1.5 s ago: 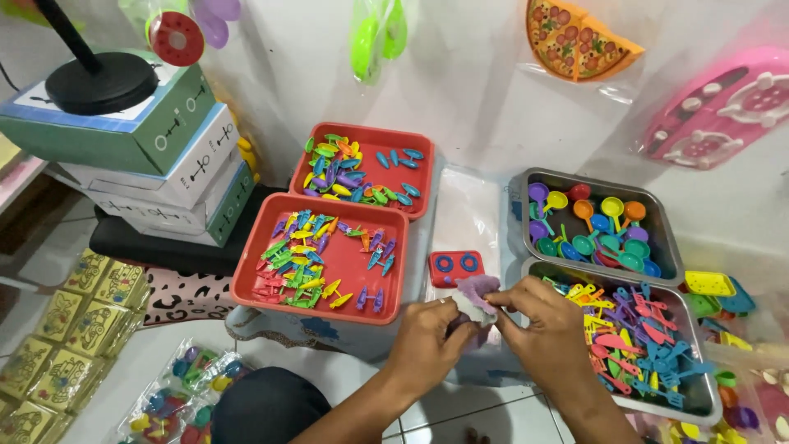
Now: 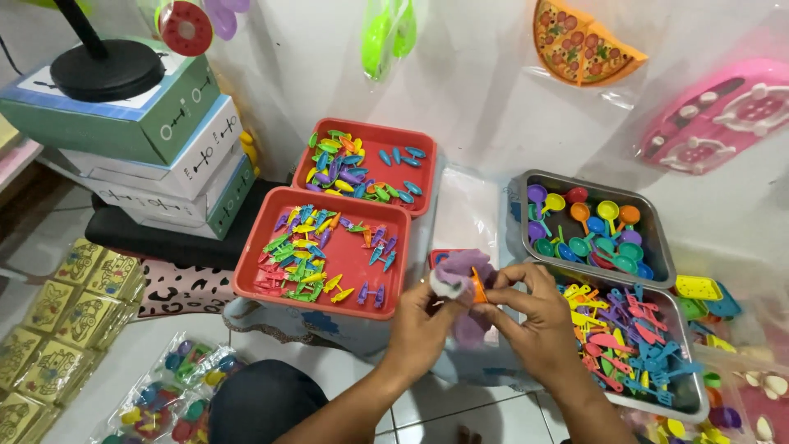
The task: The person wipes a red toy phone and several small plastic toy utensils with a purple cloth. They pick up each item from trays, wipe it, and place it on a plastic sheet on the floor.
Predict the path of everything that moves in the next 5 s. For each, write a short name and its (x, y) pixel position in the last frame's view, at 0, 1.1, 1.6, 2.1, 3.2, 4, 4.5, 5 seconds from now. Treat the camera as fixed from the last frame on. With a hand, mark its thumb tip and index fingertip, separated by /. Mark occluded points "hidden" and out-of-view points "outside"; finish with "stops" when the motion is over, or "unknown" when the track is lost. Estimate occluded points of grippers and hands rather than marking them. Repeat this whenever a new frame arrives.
purple cloth: (462, 281) (379, 235) (393, 243) (406, 245) (408, 244) (458, 281) (475, 298) (492, 321)
small orange toy pot: (478, 289) (467, 236) stops
blue toy utensil set: hidden hidden hidden hidden (730, 341) (495, 295) (513, 314) hidden
left hand: (469, 301)/(471, 282) (364, 218)/(358, 239) (375, 239)/(386, 230) (389, 238)/(398, 232) (395, 235)/(402, 230) (480, 308)/(473, 282) (471, 298)/(471, 316) (492, 324)/(498, 320)
right hand: (474, 316)/(477, 303) (470, 251)/(473, 245) (535, 258)/(517, 266) (610, 280)/(590, 269) (706, 342)/(708, 340) (519, 298)/(523, 271) (528, 300)/(529, 291) (510, 304)/(508, 294)

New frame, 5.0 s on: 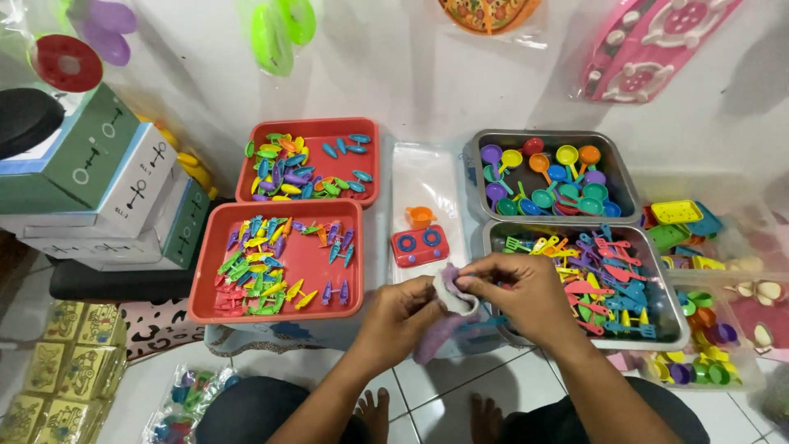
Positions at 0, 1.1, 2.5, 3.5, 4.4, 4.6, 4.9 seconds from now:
purple cloth: (449, 306) (432, 305) (439, 321) (420, 296) (413, 286) (397, 276) (403, 274)
blue toy utensil set: hidden (455, 337) (468, 286) (450, 287) (441, 267) (436, 281) (463, 280)
left hand: (449, 308)/(455, 303) (438, 287)/(425, 307) (439, 308)/(448, 299) (431, 286)/(432, 273) (399, 269)/(418, 275) (380, 262)/(405, 269) (382, 262)/(404, 273)
right hand: (464, 284)/(461, 274) (458, 299)/(442, 286) (476, 283)/(478, 273) (454, 298)/(457, 282) (467, 280)/(465, 282) (467, 290)/(467, 292) (494, 285)/(489, 286)

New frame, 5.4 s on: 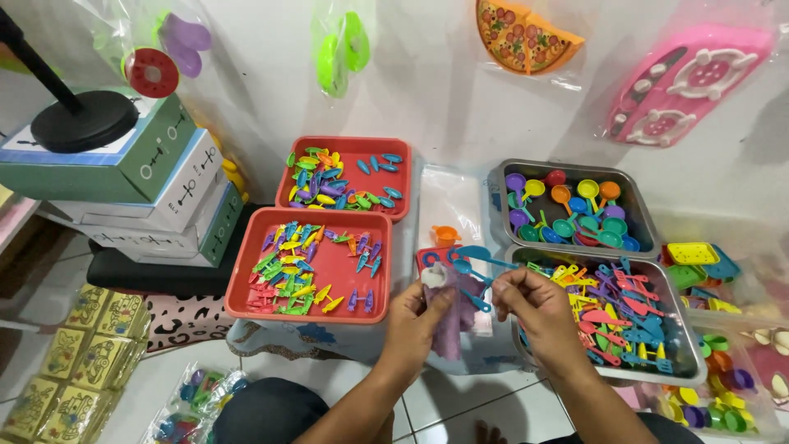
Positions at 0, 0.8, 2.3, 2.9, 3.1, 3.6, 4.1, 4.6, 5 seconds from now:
purple cloth: (446, 308) (446, 306) (457, 307) (464, 320) (464, 317) (474, 342) (473, 324) stops
blue toy utensil set: (476, 273) (466, 267) (457, 262) (490, 278) (473, 267) (494, 300) (507, 300) (485, 291) (480, 284)
left hand: (450, 295)/(455, 288) (441, 296)/(446, 287) (435, 288)/(447, 284) (456, 305)/(462, 292) (455, 300)/(461, 288) (476, 328)/(479, 314) (466, 311)/(471, 299) (461, 312)/(463, 293) (466, 311)/(462, 299)
right hand: (501, 287)/(495, 291) (477, 304)/(479, 299) (473, 326)/(473, 326) (478, 311)/(479, 315) (486, 326)/(484, 296) (501, 312)/(503, 308) (514, 288)/(511, 287) (498, 298)/(493, 285) (491, 303)/(489, 295)

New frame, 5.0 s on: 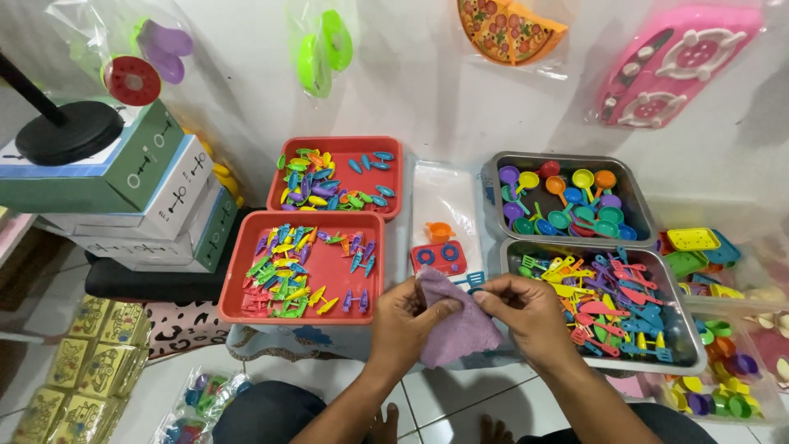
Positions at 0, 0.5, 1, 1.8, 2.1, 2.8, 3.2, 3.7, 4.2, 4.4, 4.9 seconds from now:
purple cloth: (456, 323) (465, 323) (434, 291) (455, 338) (447, 326) (457, 344) (326, 263) (288, 251) (298, 255) (314, 259) (358, 264)
blue toy utensil set: (470, 281) (481, 280) (519, 293) (479, 298) (487, 312) (486, 289) (485, 277) (420, 248) stops
left hand: (454, 309)/(450, 297) (458, 314)/(452, 291) (401, 279)/(426, 269) (456, 316)/(459, 301) (451, 303)/(460, 296) (460, 324)/(466, 312) (274, 249)/(298, 236) (256, 247)/(270, 235) (257, 242)/(278, 232) (288, 242)/(303, 237) (340, 247)/(354, 243)
right hand: (481, 300)/(479, 292) (479, 296)/(475, 278) (516, 295)/(521, 264) (488, 295)/(491, 279) (494, 297)/(490, 290) (489, 308)/(478, 296) (504, 261)/(504, 253) (490, 227)/(495, 211) (586, 247)/(586, 236) (587, 252)/(588, 243) (565, 239)/(566, 227)

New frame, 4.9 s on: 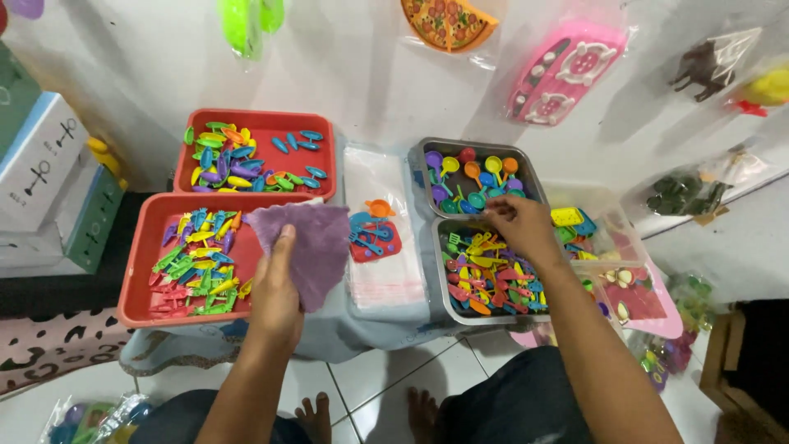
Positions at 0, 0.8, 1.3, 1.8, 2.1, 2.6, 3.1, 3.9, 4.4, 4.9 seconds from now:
purple cloth: (308, 248) (332, 261) (357, 254) (366, 260) (385, 264) (403, 298) (390, 286) (382, 277) (410, 293) (409, 292)
yellow toy frying pan: (450, 165) (447, 164) (438, 187) (391, 257) (402, 249) (399, 257) (396, 265) (382, 259) (420, 260) (416, 256)
left hand: (291, 229)/(300, 227) (309, 245)/(323, 246) (332, 240)/(351, 234) (375, 266)/(372, 263) (362, 276)/(377, 277) (397, 290)/(396, 276) (379, 274)/(372, 287) (376, 268)/(384, 265) (411, 290)/(411, 290) (406, 287)/(410, 290)
right hand: (489, 218)/(489, 208) (454, 167)/(459, 166) (445, 185)/(437, 180) (406, 274)/(406, 250) (419, 260)/(418, 250) (428, 288)/(422, 280) (419, 281)/(410, 271) (416, 278)/(414, 265) (428, 269)/(419, 258) (426, 263)/(413, 250)

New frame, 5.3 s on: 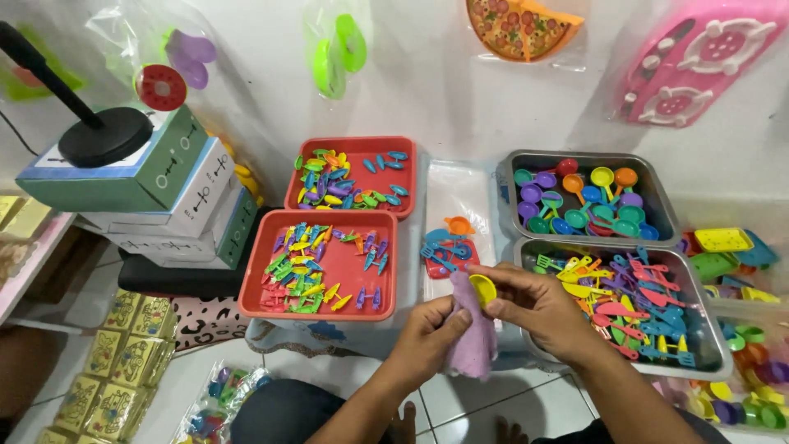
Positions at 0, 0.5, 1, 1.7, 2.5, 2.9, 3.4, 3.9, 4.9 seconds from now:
purple cloth: (470, 331) (469, 329) (450, 296) (463, 315) (461, 324) (363, 246) (253, 248) (263, 250) (243, 246)
yellow toy frying pan: (483, 290) (541, 262) (486, 288) (459, 286) (497, 254) (516, 238) (454, 232) stops
left hand: (468, 318)/(480, 320) (461, 318)/(472, 322) (437, 294)/(461, 288) (446, 302)/(449, 302) (447, 325)/(449, 308) (346, 249)/(356, 237) (245, 251)/(259, 233) (230, 248)/(240, 229) (212, 234)/(229, 230)
right hand: (488, 312)/(473, 274) (542, 274)/(532, 240) (492, 299)/(493, 278) (485, 301)/(478, 286) (483, 330)/(478, 320) (529, 258)/(521, 249) (470, 231)/(477, 214) (370, 192)/(363, 181) (331, 185)/(326, 175)

